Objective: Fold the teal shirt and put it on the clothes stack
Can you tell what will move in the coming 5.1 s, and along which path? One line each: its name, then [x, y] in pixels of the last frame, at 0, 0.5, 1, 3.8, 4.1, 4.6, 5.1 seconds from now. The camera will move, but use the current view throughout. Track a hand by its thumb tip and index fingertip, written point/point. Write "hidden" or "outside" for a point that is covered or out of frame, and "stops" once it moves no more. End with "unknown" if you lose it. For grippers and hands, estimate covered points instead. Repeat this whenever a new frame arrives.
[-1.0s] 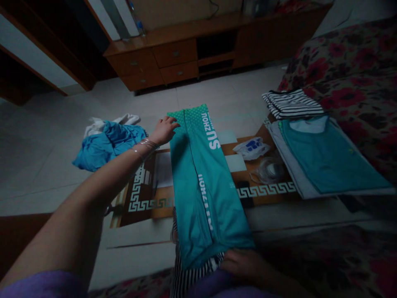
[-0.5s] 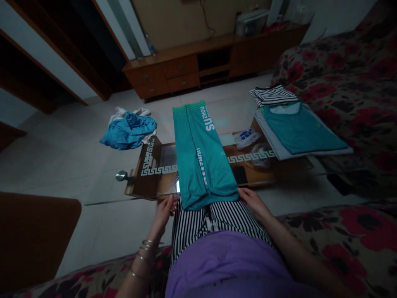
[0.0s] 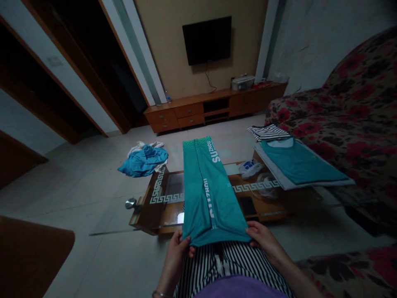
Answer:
teal shirt: [210, 190] [209, 190] [210, 192] [208, 176] stops
left hand: [191, 237]/[188, 239] [212, 230]/[216, 223] [207, 227]/[213, 225] [204, 197]/[203, 186] [202, 187]/[202, 175] [209, 169]/[206, 160] [202, 155]/[202, 152]
right hand: [245, 230]/[244, 228] [217, 167]/[215, 169] [199, 166]/[199, 163] [192, 151]/[191, 148] [193, 150]/[193, 147] [196, 144]/[195, 141] [197, 137]/[198, 139]

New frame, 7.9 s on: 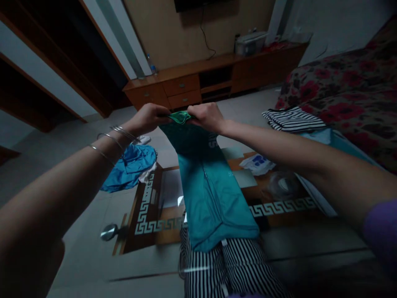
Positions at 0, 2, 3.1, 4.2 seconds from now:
teal shirt: [210, 180] [213, 199] [214, 200] [216, 201]
left hand: [174, 122]/[171, 121] [208, 236]/[220, 226] [219, 236]/[217, 223] [224, 234]/[221, 233]
right hand: [187, 120]/[190, 116] [246, 213]/[238, 214] [234, 196]/[230, 195] [255, 214]/[245, 212]

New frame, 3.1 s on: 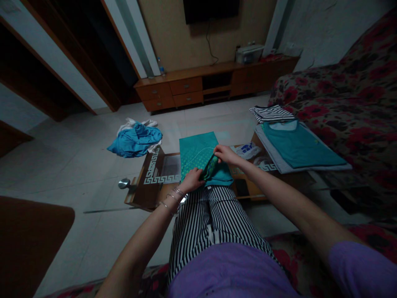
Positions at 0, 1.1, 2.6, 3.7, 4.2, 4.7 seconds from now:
teal shirt: [202, 157] [202, 157] [202, 161] [202, 153] [204, 162] [206, 178]
left hand: [203, 182]/[203, 175] [206, 177]/[205, 178] [191, 191]/[193, 187] [185, 172]/[189, 172] [156, 121]/[158, 119] [181, 148]/[178, 148]
right hand: [215, 154]/[213, 154] [228, 166]/[222, 166] [228, 183]/[225, 183] [229, 164]/[225, 164] [240, 107]/[234, 108] [208, 142]/[209, 142]

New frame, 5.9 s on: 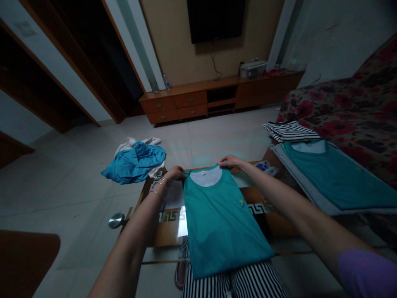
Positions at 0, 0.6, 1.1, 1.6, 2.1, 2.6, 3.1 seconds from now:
teal shirt: [222, 217] [225, 199] hidden outside [350, 167] [318, 174] [318, 172]
right hand: [219, 167]/[220, 166] [256, 156]/[255, 153] outside outside [359, 120]/[357, 118] [323, 131]/[322, 131] [346, 129]/[339, 131]

